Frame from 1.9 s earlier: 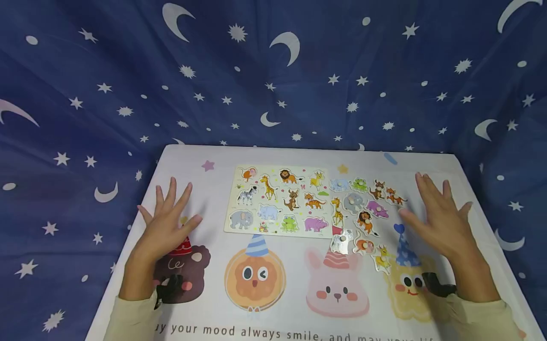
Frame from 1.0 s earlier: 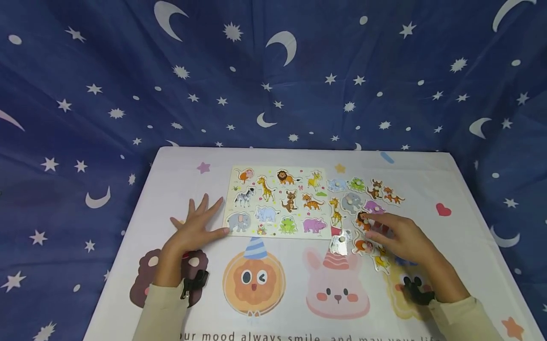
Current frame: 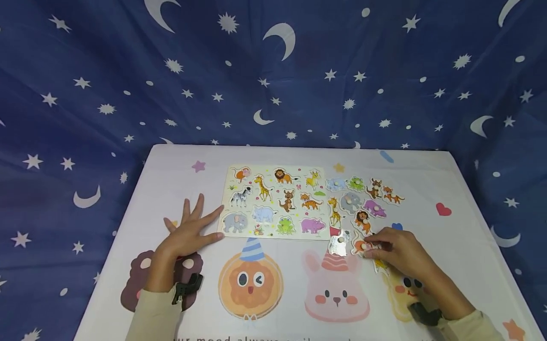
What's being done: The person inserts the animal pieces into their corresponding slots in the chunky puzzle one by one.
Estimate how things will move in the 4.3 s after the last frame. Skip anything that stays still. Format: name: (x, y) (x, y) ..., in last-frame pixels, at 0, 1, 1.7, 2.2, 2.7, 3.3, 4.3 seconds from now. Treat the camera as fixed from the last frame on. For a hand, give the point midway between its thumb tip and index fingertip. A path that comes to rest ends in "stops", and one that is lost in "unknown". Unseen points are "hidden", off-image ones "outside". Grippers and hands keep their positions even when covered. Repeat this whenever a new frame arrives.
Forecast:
orange monkey puzzle piece: (361, 246) (358, 247) (361, 247) (353, 235) (307, 211) (272, 191) (243, 175)
right hand: (364, 247) (360, 248) (361, 248) (354, 236) (310, 213) (273, 192) (246, 176)

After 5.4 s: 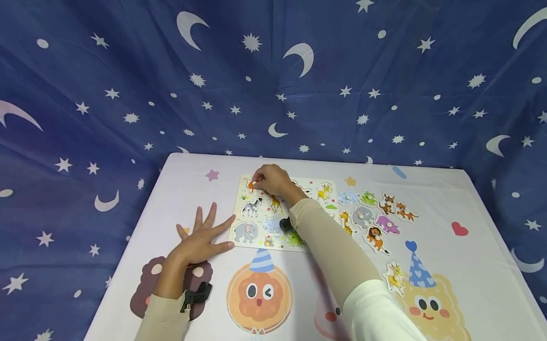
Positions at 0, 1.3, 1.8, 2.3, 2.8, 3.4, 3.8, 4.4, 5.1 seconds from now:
right hand: (253, 184) (290, 176) (340, 184) (377, 202) (388, 212) (382, 216) (382, 215) (383, 215) (365, 219)

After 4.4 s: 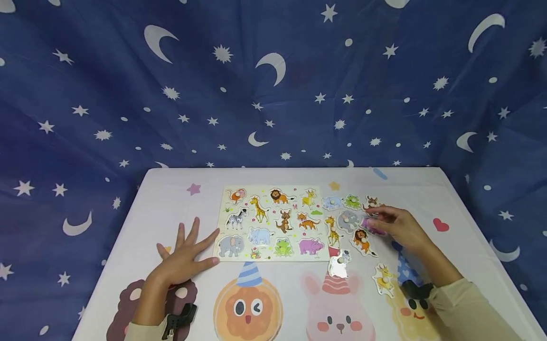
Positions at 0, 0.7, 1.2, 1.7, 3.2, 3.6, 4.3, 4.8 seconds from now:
yellow giraffe puzzle piece: (333, 233) (333, 233) (333, 233) (333, 233) (332, 226) (316, 219) (293, 218) (292, 219)
right hand: (366, 216) (348, 222) (334, 225) (332, 228) (330, 224) (315, 217) (292, 214) (291, 215)

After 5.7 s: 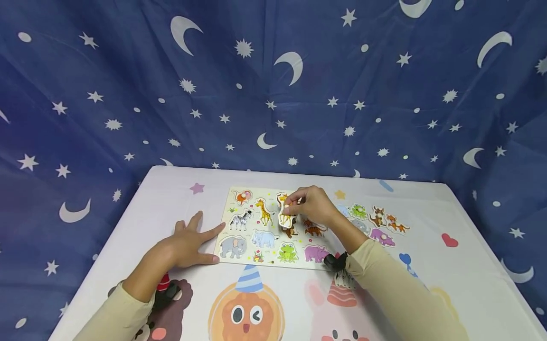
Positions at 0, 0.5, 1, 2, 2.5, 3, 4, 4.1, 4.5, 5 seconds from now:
yellow giraffe puzzle piece: (285, 212) (277, 210) (268, 209) stops
right hand: (284, 210) (274, 208) (265, 206) (262, 211) (265, 207) (294, 198) (366, 203) (371, 202) (391, 203) (399, 214)

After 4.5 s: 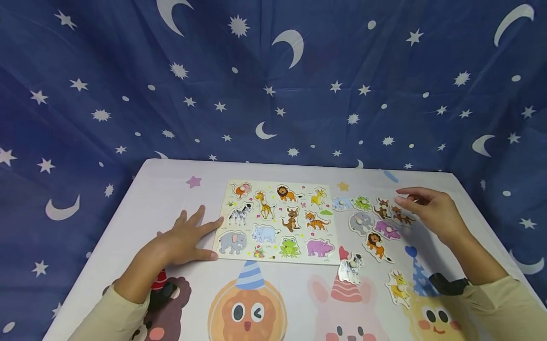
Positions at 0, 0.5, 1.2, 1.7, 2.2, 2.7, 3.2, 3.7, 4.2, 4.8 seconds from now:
brown-maned lion puzzle piece: (377, 246) (377, 246) (377, 246) (377, 246) (376, 245) (376, 244) (375, 243) (363, 228) (339, 212) (305, 195)
right hand: (397, 195) (405, 206) (381, 228) (376, 240) (375, 245) (374, 244) (375, 243) (361, 228) (337, 213) (303, 195)

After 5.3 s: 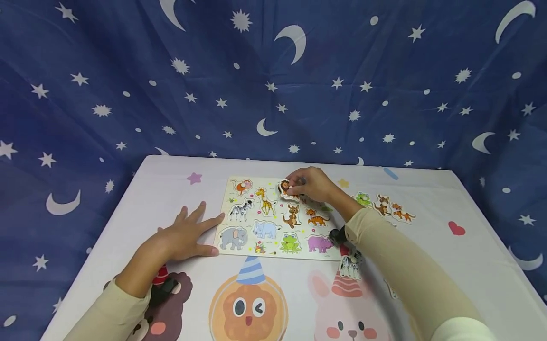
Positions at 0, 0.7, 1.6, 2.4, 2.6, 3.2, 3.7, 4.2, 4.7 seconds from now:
right hand: (288, 190) (286, 190) (303, 185) (364, 193) (370, 196) (376, 199) (388, 196) (389, 198) (401, 204)

